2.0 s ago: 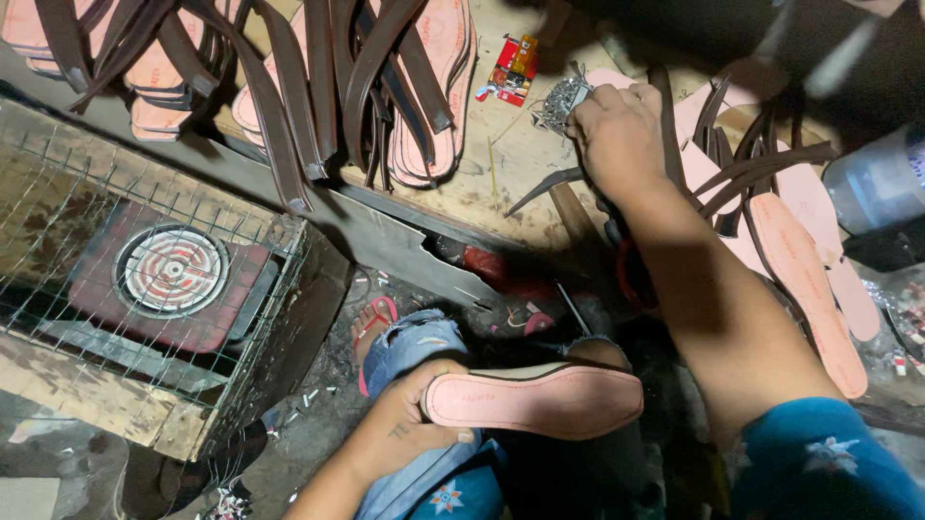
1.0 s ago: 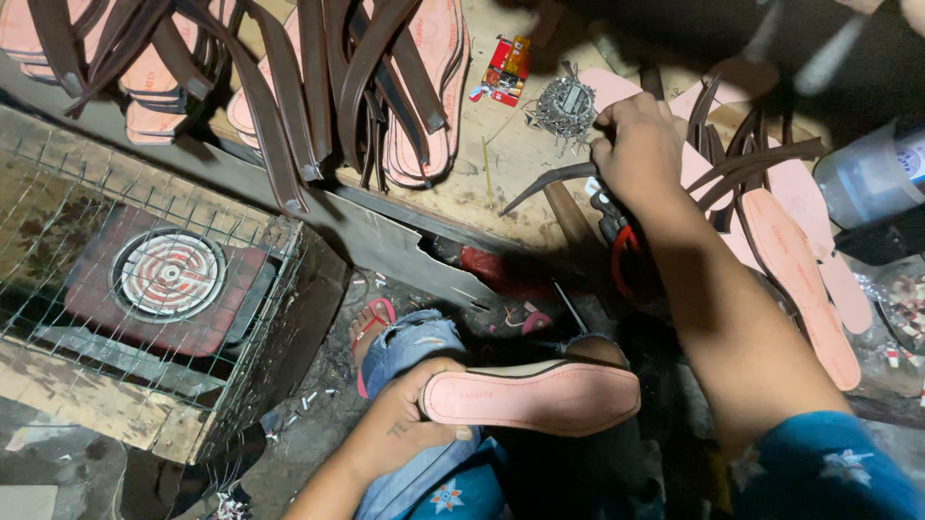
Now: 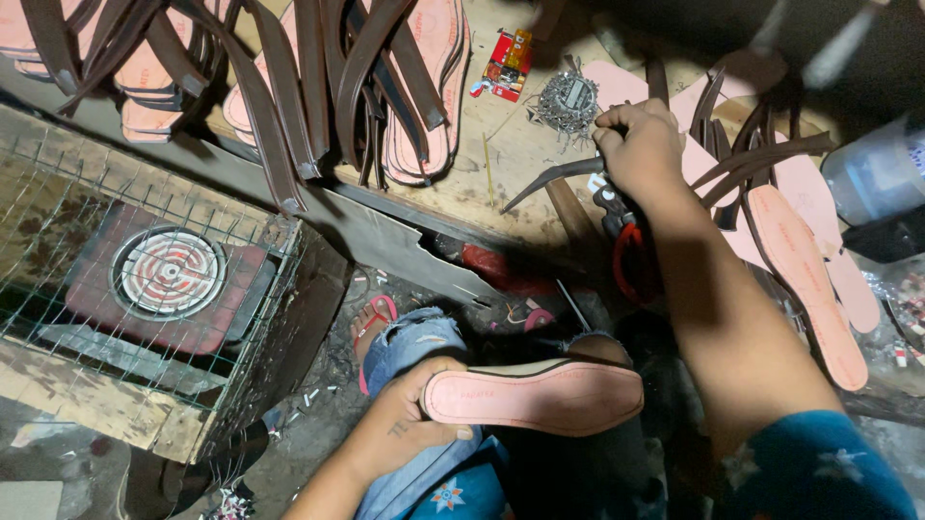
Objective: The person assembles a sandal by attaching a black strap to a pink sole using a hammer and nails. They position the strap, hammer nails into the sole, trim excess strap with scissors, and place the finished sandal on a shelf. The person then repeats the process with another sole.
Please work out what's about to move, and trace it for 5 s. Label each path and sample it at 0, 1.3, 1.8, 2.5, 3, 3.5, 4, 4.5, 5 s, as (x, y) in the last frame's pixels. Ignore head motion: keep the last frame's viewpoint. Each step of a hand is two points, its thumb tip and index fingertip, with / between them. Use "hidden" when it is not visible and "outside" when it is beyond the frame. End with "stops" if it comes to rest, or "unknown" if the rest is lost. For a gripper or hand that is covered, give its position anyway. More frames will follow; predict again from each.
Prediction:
wooden shoe last with pink insole: (532, 397) (534, 396) (528, 401) (547, 414) (546, 414) (547, 414) (547, 412) (547, 405) (538, 407)
small metal nail: hidden (588, 140) (515, 331) hidden hidden hidden hidden hidden (449, 395)
right hand: (591, 128)/(597, 120) (590, 145)/(595, 126) (533, 345)/(526, 327) (467, 407)/(466, 399) (462, 411)/(460, 402) (448, 419)/(448, 416) (452, 428)/(445, 417) (451, 421)/(447, 408) (587, 240)/(598, 208)

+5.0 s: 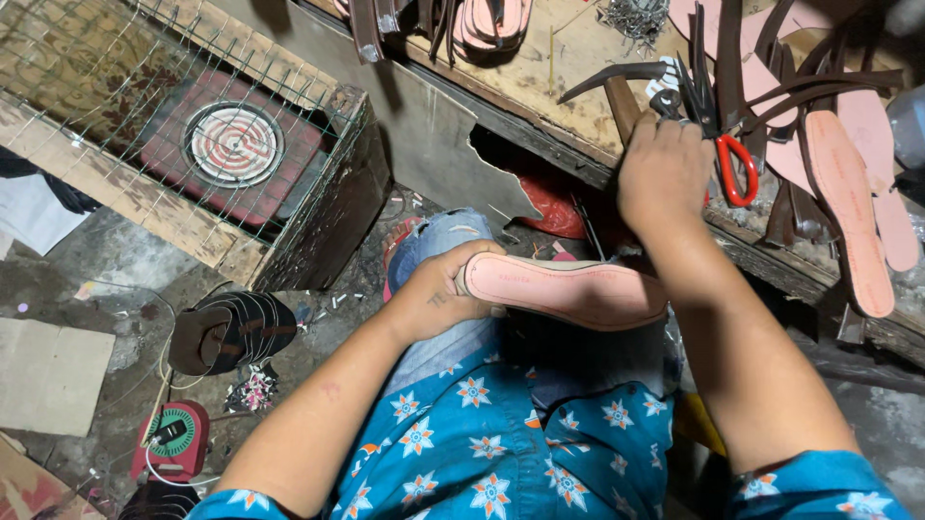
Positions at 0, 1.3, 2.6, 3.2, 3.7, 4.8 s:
wooden shoe last with pink insole: (564, 290) (567, 288) (573, 298) (573, 317) (544, 336) (506, 246)
wooden-handled cobbler's hammer: (627, 123) (536, 316) (631, 445) stops
left hand: (499, 314)/(506, 260) (498, 308)/(513, 251) (559, 336)/(587, 249) (582, 368)/(631, 287) (519, 247)/(587, 248) (464, 177)/(494, 152)
right hand: (633, 155)/(650, 123) (538, 351)/(546, 323) (670, 384)/(664, 343) (619, 349)/(632, 283) (598, 296)/(627, 233) (622, 296)/(605, 259)

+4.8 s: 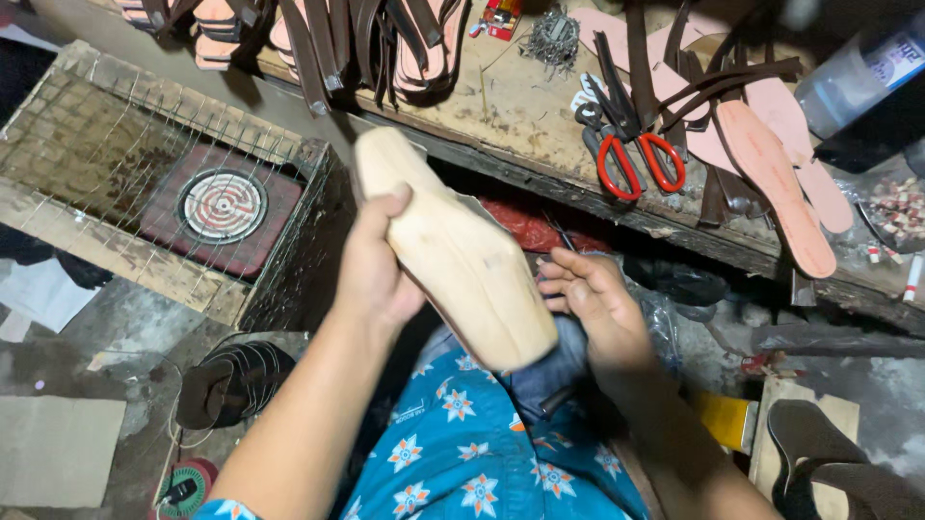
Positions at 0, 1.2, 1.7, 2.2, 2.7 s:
wooden shoe last with pink insole: (455, 256) (487, 264) (505, 296) (509, 298) (514, 293)
left hand: (404, 198)/(435, 176) (527, 297)/(567, 238) (548, 343)/(581, 290) (558, 343)/(577, 303) (561, 337)/(581, 300)
right hand: (572, 289)/(555, 259) (627, 324)/(627, 309) (595, 315)/(598, 294) (597, 302)/(599, 283) (564, 137)/(568, 124)

